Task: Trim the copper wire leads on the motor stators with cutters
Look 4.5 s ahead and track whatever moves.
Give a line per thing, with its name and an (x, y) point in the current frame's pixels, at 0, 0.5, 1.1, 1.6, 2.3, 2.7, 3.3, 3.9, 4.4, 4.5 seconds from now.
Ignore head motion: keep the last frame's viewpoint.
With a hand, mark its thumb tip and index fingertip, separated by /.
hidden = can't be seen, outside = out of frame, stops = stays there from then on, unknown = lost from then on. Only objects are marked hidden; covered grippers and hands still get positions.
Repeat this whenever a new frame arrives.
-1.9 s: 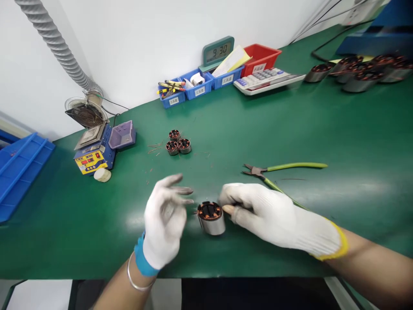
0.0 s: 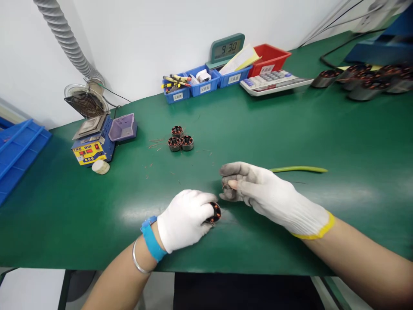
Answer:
left hand: (210, 216)/(212, 218) (215, 222)/(213, 217) (210, 223)/(211, 220) (210, 222)/(208, 217) (214, 224)/(210, 219) (220, 207)/(214, 205) (210, 193)/(206, 206) (231, 219)/(221, 204) (217, 208)/(214, 193) (219, 210)/(214, 195)
right hand: (224, 185)/(224, 171) (213, 193)/(206, 181) (231, 196)/(222, 198) (233, 220)/(224, 216) (232, 209)/(229, 212) (228, 202)/(220, 201) (234, 204)/(229, 207) (229, 207)/(226, 208) (227, 181)/(231, 179) (235, 180)/(235, 171)

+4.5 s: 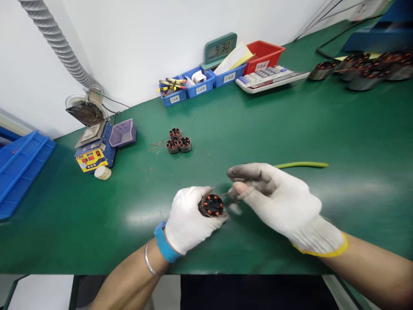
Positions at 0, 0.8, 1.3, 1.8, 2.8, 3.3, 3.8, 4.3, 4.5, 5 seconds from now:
copper-wound motor stator: (212, 206) (210, 209) (205, 199) (204, 207) (208, 205) (208, 206) (197, 207) (201, 206) (204, 205) (202, 202)
green-handled cutters: (288, 165) (288, 165) (288, 165) (288, 165) (288, 165) (288, 165) (288, 165) (279, 182) (300, 187) (247, 241)
left hand: (219, 210)/(213, 196) (222, 213)/(208, 194) (216, 205)/(206, 193) (196, 209)/(192, 216) (184, 197)/(180, 196) (163, 200)/(162, 207) (203, 209)/(199, 203) (212, 211)/(208, 189) (207, 202)/(205, 198) (207, 200)/(204, 201)
right hand: (231, 180)/(232, 171) (224, 196)/(226, 196) (229, 193)/(218, 188) (203, 211)/(197, 194) (206, 207)/(199, 196) (206, 212)/(198, 195) (288, 200)/(292, 156) (283, 188)/(275, 171) (286, 201)/(273, 175) (253, 258)/(235, 240)

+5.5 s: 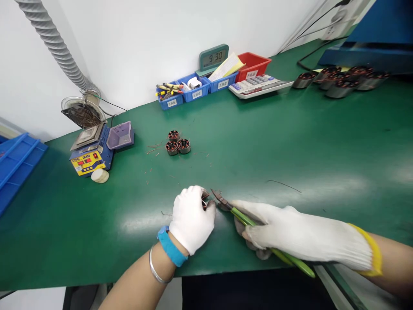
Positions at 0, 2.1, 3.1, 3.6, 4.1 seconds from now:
copper-wound motor stator: (205, 201) (202, 210) (196, 217) (189, 220) hidden
green-handled cutters: (247, 220) hidden (239, 225) (222, 206) (222, 206)
left hand: (206, 201)/(206, 201) (201, 209)/(204, 215) (195, 191)/(194, 190) (175, 171)/(168, 168) (184, 174)/(176, 170)

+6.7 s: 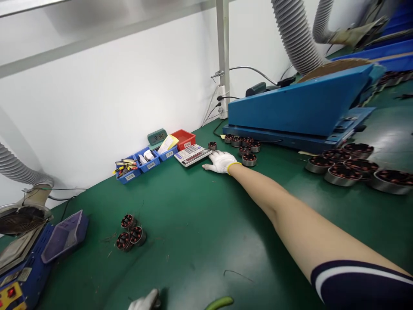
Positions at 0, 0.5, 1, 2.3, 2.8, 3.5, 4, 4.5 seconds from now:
copper-wound motor stator: (137, 236) (137, 236) (137, 236) (137, 236) (137, 236) (137, 236) (137, 236) (164, 307)
green-handled cutters: (219, 303) (219, 303) (219, 303) (246, 200) (235, 219) (222, 241) (231, 250) (231, 250)
white desk calculator: (192, 155) (184, 163) stops
right hand: (207, 164)/(208, 158) (200, 184)/(197, 175) (255, 169)/(258, 159) (307, 284)/(264, 219) unknown

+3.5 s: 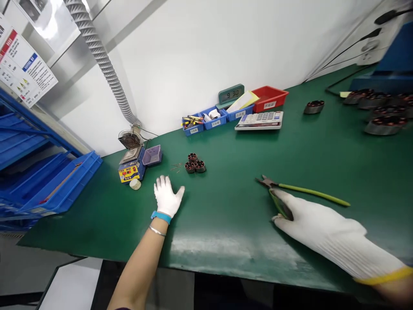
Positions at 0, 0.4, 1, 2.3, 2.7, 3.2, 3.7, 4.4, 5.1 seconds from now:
copper-wound motor stator: (200, 166) (200, 166) (217, 203) (221, 223) (219, 223) (220, 224) (217, 224) (221, 227) (218, 222)
left hand: (183, 190)/(168, 179) (176, 191)/(158, 184) (204, 219)/(191, 188) (228, 241)/(215, 189) (223, 240)/(207, 188) (225, 239)/(223, 208) (225, 234)/(225, 221) (224, 231)/(227, 228) (225, 224)/(221, 227)
right hand: (277, 208)/(271, 189) (229, 198)/(224, 177) (217, 208)/(209, 183) (245, 222)/(242, 204) (242, 228)/(238, 224) (234, 225)/(233, 231) (243, 228)/(241, 232) (241, 220)/(246, 228) (240, 232)/(244, 237)

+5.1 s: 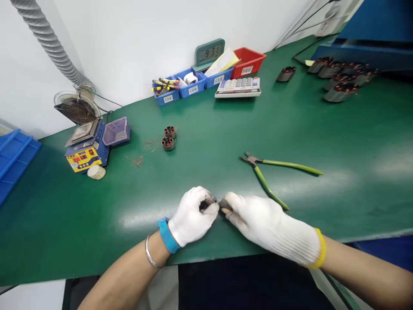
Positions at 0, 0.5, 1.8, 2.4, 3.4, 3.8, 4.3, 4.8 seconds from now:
copper-wound motor stator: (206, 205) (199, 208) (204, 210) (210, 220) (210, 214) (210, 212) (210, 209) (210, 213)
left hand: (213, 205)/(210, 210) (201, 216)/(200, 186) (187, 189)/(199, 185) (211, 220)/(212, 214) (221, 231)/(216, 207) (223, 228)/(210, 190) (221, 224)/(204, 176) (216, 225)/(207, 190)
right hand: (227, 208)/(230, 212) (232, 214)/(215, 212) (216, 210)/(222, 218) (228, 220)/(236, 225) (222, 210)/(230, 219) (233, 209)/(225, 208) (230, 204)/(223, 203) (230, 202)/(218, 189)

